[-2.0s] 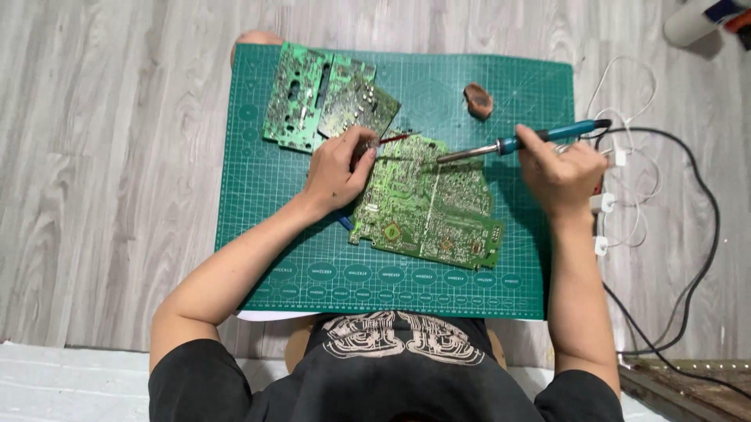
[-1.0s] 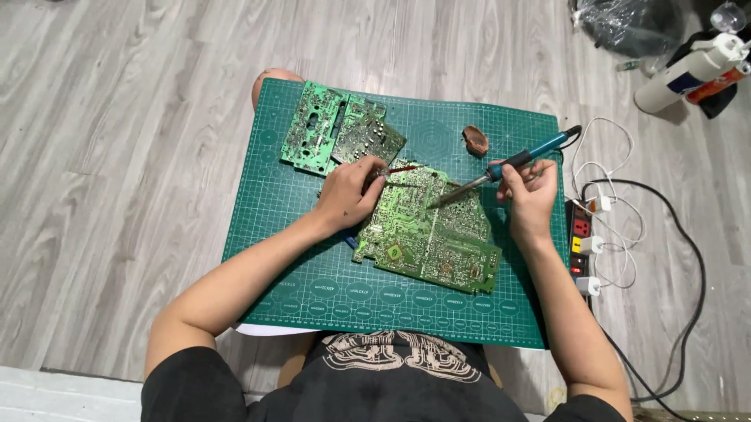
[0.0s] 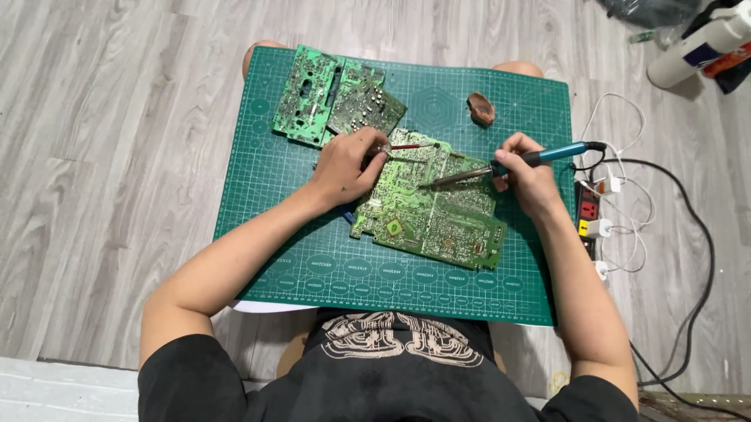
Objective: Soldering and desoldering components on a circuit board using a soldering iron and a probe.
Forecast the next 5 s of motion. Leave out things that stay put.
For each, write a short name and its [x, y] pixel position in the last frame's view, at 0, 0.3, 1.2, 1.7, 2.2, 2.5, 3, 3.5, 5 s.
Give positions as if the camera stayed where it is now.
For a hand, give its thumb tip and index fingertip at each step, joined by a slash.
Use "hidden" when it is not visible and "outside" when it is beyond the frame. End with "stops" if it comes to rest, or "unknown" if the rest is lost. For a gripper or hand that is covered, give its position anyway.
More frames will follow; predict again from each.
teal soldering iron: [508, 165] [511, 159] [529, 149] [532, 146] [538, 146] stops
right hand: [496, 150]/[503, 157] [504, 138]/[510, 152] [529, 122]/[530, 142] [532, 121]/[533, 140] [539, 119]/[539, 137] [537, 121]/[538, 142] stops

